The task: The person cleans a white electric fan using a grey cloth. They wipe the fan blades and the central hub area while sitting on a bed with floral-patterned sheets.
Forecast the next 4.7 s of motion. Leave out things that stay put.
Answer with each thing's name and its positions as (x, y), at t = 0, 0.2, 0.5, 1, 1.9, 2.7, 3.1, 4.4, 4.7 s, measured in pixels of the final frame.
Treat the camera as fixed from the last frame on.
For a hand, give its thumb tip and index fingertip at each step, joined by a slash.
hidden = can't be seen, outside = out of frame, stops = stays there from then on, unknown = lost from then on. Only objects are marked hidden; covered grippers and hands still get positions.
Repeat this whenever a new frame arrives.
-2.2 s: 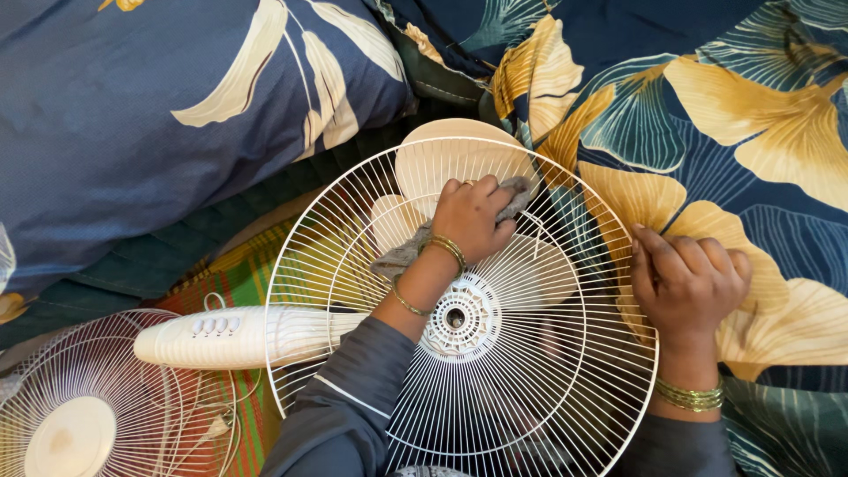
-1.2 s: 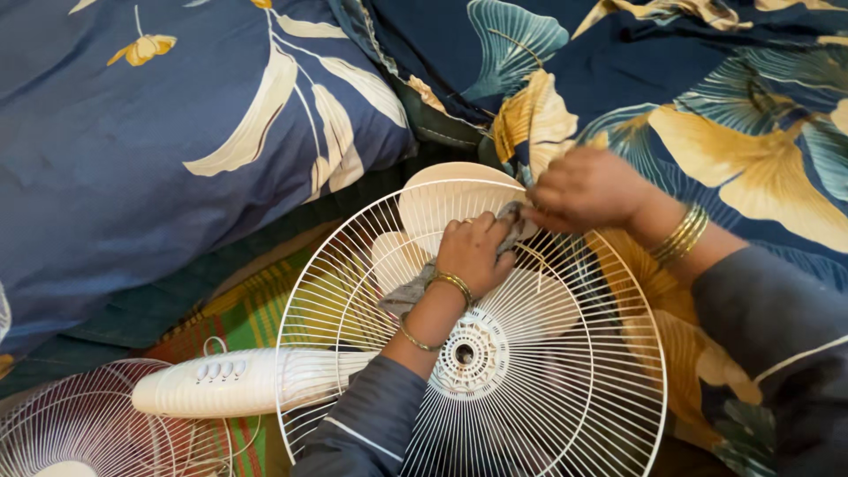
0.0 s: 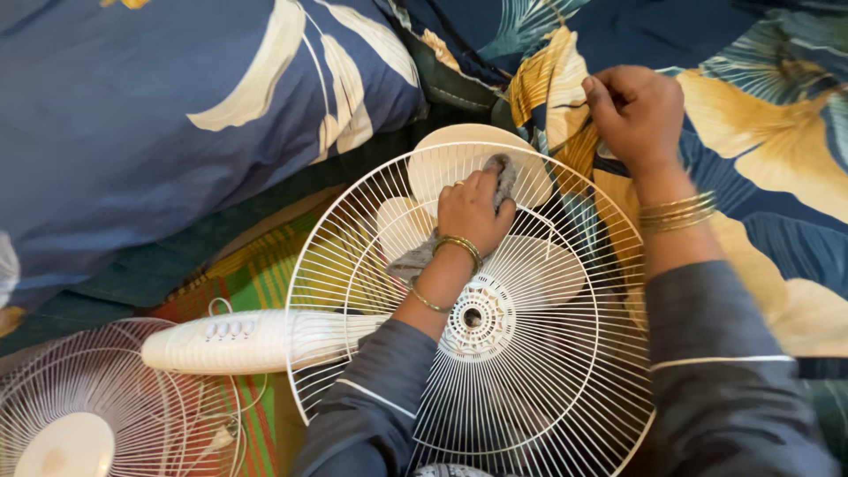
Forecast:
grey cloth: (444, 232) (454, 232) (461, 240) (479, 238) (480, 250) (529, 235) (591, 231) (537, 227) (531, 236)
white electric fan with rear grille: (472, 318) (472, 318) (472, 318) (472, 318) (472, 318) (499, 347) (511, 354) (489, 321) (483, 326)
left hand: (507, 202)/(497, 166) (514, 203)/(504, 170) (514, 208)/(507, 185) (499, 215)/(506, 197) (507, 223)/(503, 179) (410, 190)/(382, 202) (411, 195)/(396, 202) (376, 187)/(363, 200) (375, 192)/(359, 205)
right hand: (590, 85)/(599, 92) (598, 107)/(595, 112) (514, 204)/(509, 187) (516, 227)/(514, 190) (511, 219)/(507, 176) (611, 236)/(624, 216) (679, 226)/(696, 211) (594, 233)/(610, 217) (585, 249)/(603, 228)

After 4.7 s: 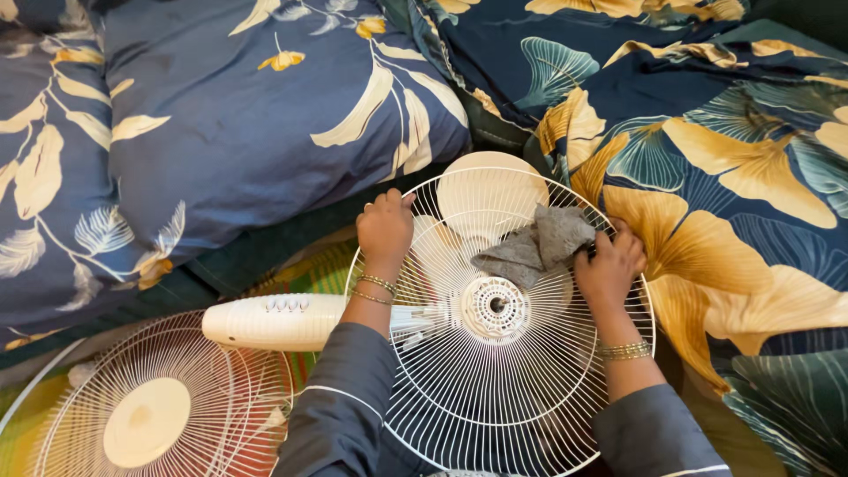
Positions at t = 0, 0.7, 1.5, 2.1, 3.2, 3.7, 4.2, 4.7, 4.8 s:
grey cloth: (537, 245) (550, 269) (555, 275) (569, 290) (549, 285) (562, 292) (558, 246) (551, 253) (549, 258)
white electric fan with rear grille: (497, 305) (497, 318) (483, 296) (481, 300) (476, 305) stops
left hand: (410, 196)/(397, 206) (440, 188)/(423, 196) (423, 173)/(406, 182) (425, 184)/(410, 182) (467, 228)/(464, 189) (473, 234)/(472, 195) (475, 234)/(479, 197) stops
right hand: (583, 255)/(597, 238) (585, 298)/(601, 284) (597, 281)/(597, 278) (641, 263)/(624, 256) (585, 269)/(592, 224) (568, 257)/(581, 230) (549, 242)/(563, 208) (546, 250)/(554, 225) (545, 254)/(546, 236)

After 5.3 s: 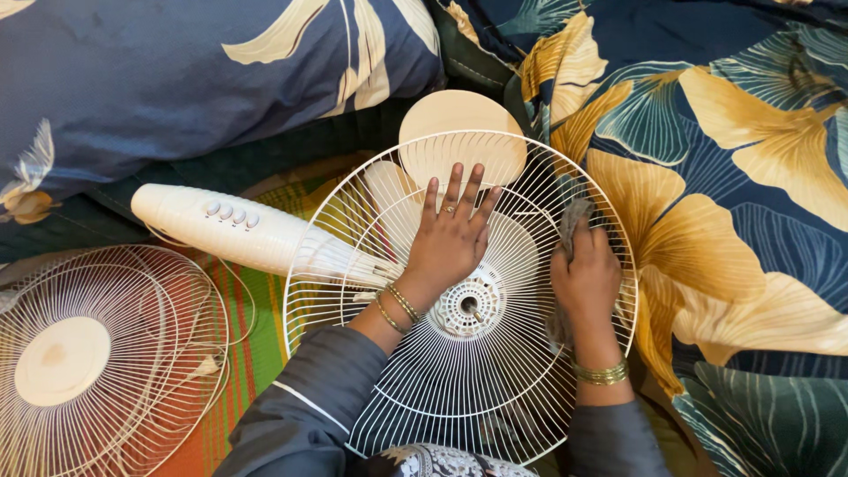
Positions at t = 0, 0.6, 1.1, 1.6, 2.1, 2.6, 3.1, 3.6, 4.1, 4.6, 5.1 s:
grey cloth: (570, 252) (541, 264) (535, 286) (524, 287) (521, 286) (533, 282) (541, 275) (532, 283) (532, 273) (534, 277) (535, 290)
right hand: (561, 247)/(580, 219) (530, 264)/(544, 237) (524, 282)/(526, 264) (520, 294)/(515, 271) (509, 289)/(515, 277) (525, 270)/(528, 251) (534, 262)/(544, 238) (519, 279)/(526, 261) (519, 263)/(531, 255) (522, 257)/(532, 253) (511, 254)/(530, 222)

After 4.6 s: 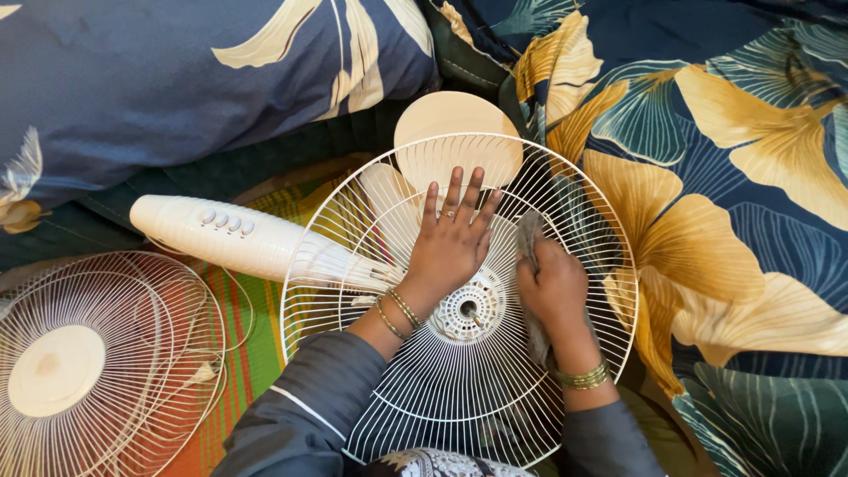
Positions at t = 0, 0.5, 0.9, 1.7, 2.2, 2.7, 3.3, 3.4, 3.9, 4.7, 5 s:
grey cloth: (534, 276) (535, 289) (525, 290) (522, 315) (533, 327) (516, 340) (512, 340) (512, 340) (509, 339) (519, 331) (519, 331)
right hand: (522, 255)/(532, 251) (511, 253)/(529, 220) (501, 270)/(513, 238) (500, 302)/(495, 266) (518, 303)/(498, 279) (468, 313)/(468, 298) (468, 317)/(470, 301) (468, 317)/(473, 304) (472, 322)/(476, 306) (491, 288)/(495, 279) (490, 291)/(496, 282)

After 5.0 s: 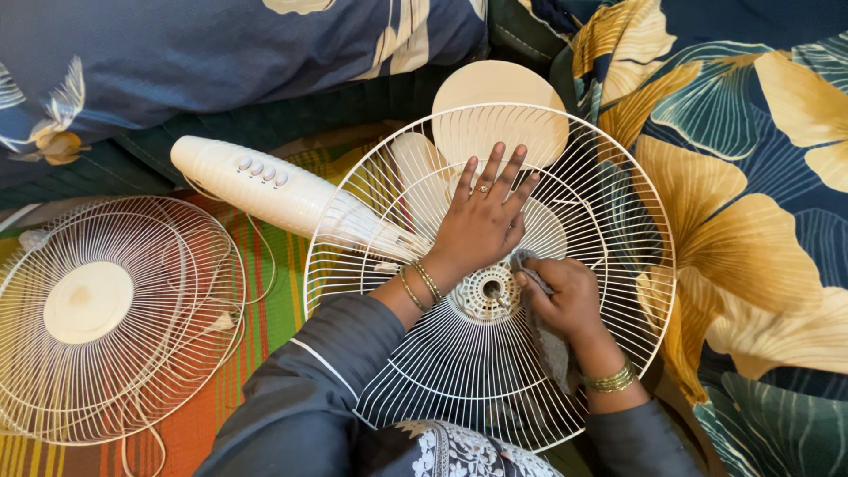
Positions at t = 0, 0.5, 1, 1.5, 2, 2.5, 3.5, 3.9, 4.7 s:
grey cloth: (543, 321) (548, 325) (555, 329) (550, 323) (549, 323) (549, 323) (550, 320) (573, 305) (575, 303)
right hand: (518, 277)/(526, 268) (524, 276)/(529, 265) (526, 288)/(531, 278) (520, 282)/(530, 273) (519, 277)/(530, 273) (520, 274)/(542, 287) (524, 279)/(532, 275) (580, 238)/(589, 238) (578, 245)/(596, 265)

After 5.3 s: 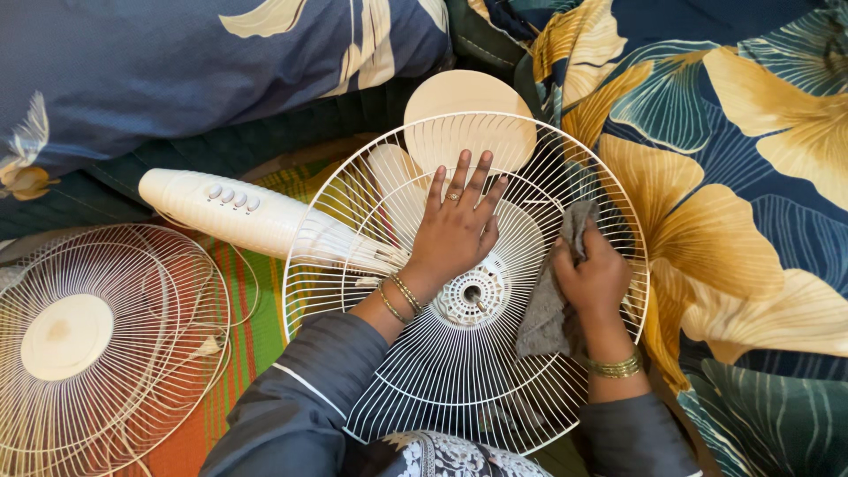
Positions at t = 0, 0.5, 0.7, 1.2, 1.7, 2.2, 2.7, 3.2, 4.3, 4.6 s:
grey cloth: (554, 289) (550, 290) (554, 283) (552, 283) (540, 321) (542, 316) (538, 323) (543, 297) stops
right hand: (558, 240)/(585, 219) (558, 241)/(581, 217) (569, 225)/(603, 207) (565, 233)/(587, 211) (518, 287)/(519, 273) (523, 277)/(537, 274) (521, 291)/(527, 282) (548, 252)/(567, 229) (556, 246)/(576, 225) (547, 246)/(563, 229)

